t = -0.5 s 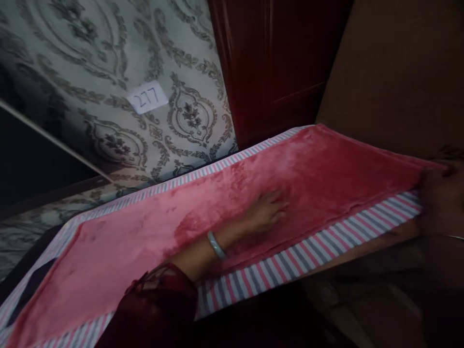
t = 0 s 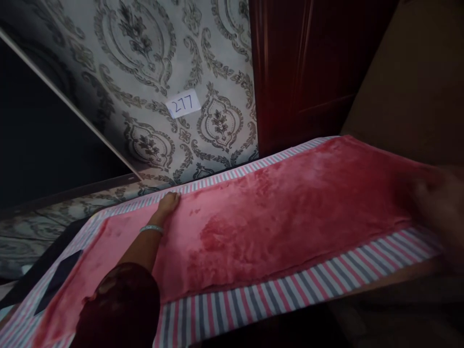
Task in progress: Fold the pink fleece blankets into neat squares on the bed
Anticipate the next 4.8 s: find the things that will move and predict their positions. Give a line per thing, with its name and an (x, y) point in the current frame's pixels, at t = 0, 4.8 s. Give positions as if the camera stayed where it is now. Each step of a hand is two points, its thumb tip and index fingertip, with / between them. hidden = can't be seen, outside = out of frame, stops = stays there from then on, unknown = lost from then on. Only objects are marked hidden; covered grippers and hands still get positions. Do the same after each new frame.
right hand: (402, 172)/(407, 168) (283, 236)/(279, 213)

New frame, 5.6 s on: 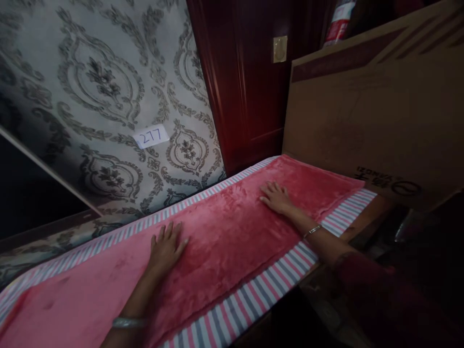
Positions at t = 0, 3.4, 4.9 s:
pink fleece blanket: (210, 246) (244, 234) (252, 226)
left hand: (182, 242)/(179, 227) (186, 299)/(189, 285) (221, 287)/(221, 276)

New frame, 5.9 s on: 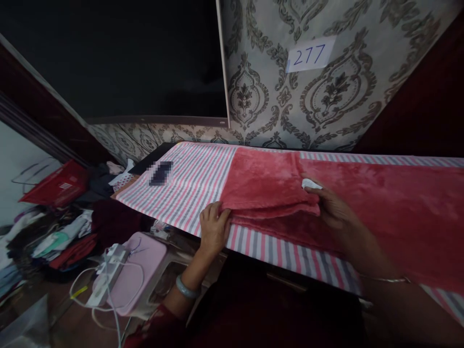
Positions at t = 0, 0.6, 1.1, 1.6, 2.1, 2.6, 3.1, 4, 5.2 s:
pink fleece blanket: (359, 208) (361, 210) (360, 209) (360, 204) (351, 205) (348, 203) (353, 203) (355, 208) (355, 208)
left hand: (228, 216)/(230, 211) (219, 213)/(221, 210) (218, 213)/(221, 202) (217, 211)/(217, 202) (216, 210)/(215, 199) (216, 205)/(214, 197) (221, 202)/(216, 195) (257, 163)/(251, 153) (259, 162)/(254, 153)

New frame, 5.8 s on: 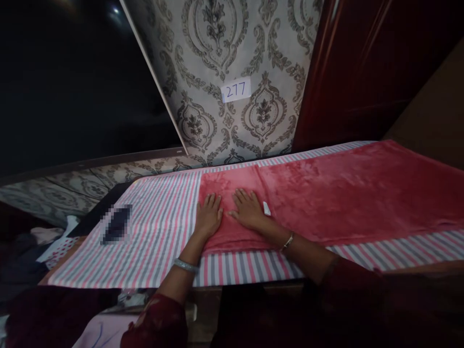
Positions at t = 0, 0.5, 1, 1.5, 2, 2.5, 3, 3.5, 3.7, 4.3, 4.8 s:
pink fleece blanket: (312, 201) (312, 201) (312, 201) (312, 201) (312, 201) (312, 201) (312, 201) (312, 201) (312, 201) (312, 201) (289, 193)
left hand: (221, 209)/(220, 197) (228, 212)/(221, 197) (226, 231)/(223, 211) (224, 234)/(222, 217) (210, 196)/(210, 186) (210, 198)/(212, 188) (210, 197)/(212, 187) (215, 194)/(212, 186) (217, 194)/(212, 186) (205, 201)/(197, 196) (208, 222)/(203, 212)
right hand: (230, 211)/(233, 195) (256, 212)/(260, 194) (232, 231)/(226, 214) (251, 235)/(248, 226) (213, 195)/(210, 187) (227, 200)/(232, 187) (229, 183)/(234, 173) (232, 198)/(233, 184) (233, 215)/(232, 197) (243, 180)/(237, 168) (222, 183)/(218, 177)

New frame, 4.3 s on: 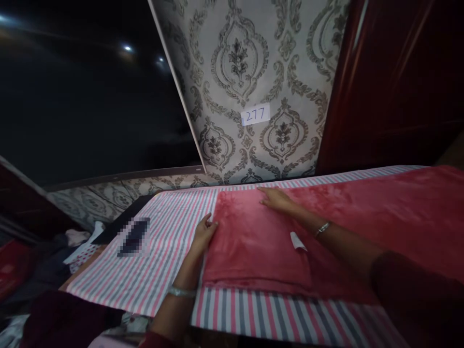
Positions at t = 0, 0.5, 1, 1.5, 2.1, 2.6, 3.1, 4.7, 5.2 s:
pink fleece blanket: (334, 227) (315, 221) (291, 232) (259, 240) (272, 238) (282, 230) (282, 230) (282, 230) (288, 221)
left hand: (220, 220)/(212, 213) (222, 245)/(217, 232) (219, 261)/(218, 247) (149, 247)/(142, 239) (146, 260)/(145, 258) (227, 201)/(224, 192) (239, 201)/(236, 195) (241, 198)/(236, 192) (245, 194)/(240, 188)
right hand: (261, 201)/(255, 188) (238, 202)/(235, 195) (241, 189)/(243, 189) (202, 185)/(202, 177) (238, 195)/(234, 187) (282, 204)/(278, 194) (303, 204)/(301, 195) outside (440, 195)/(445, 195)

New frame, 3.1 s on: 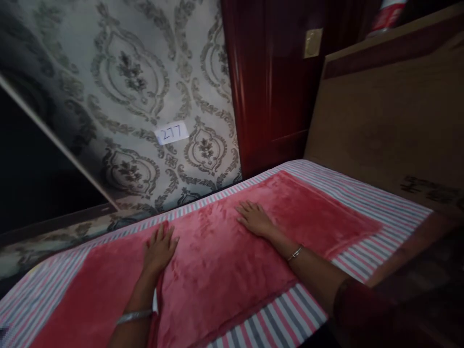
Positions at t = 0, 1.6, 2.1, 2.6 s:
pink fleece blanket: (218, 251) (218, 251) (224, 243) (234, 240)
left hand: (174, 237)/(171, 228) (175, 232)/(171, 224) (180, 225)/(176, 218) (203, 210)/(198, 205)
right hand: (236, 218)/(234, 208) (327, 203)/(334, 203) (310, 184)/(312, 183) (285, 170)/(289, 172)

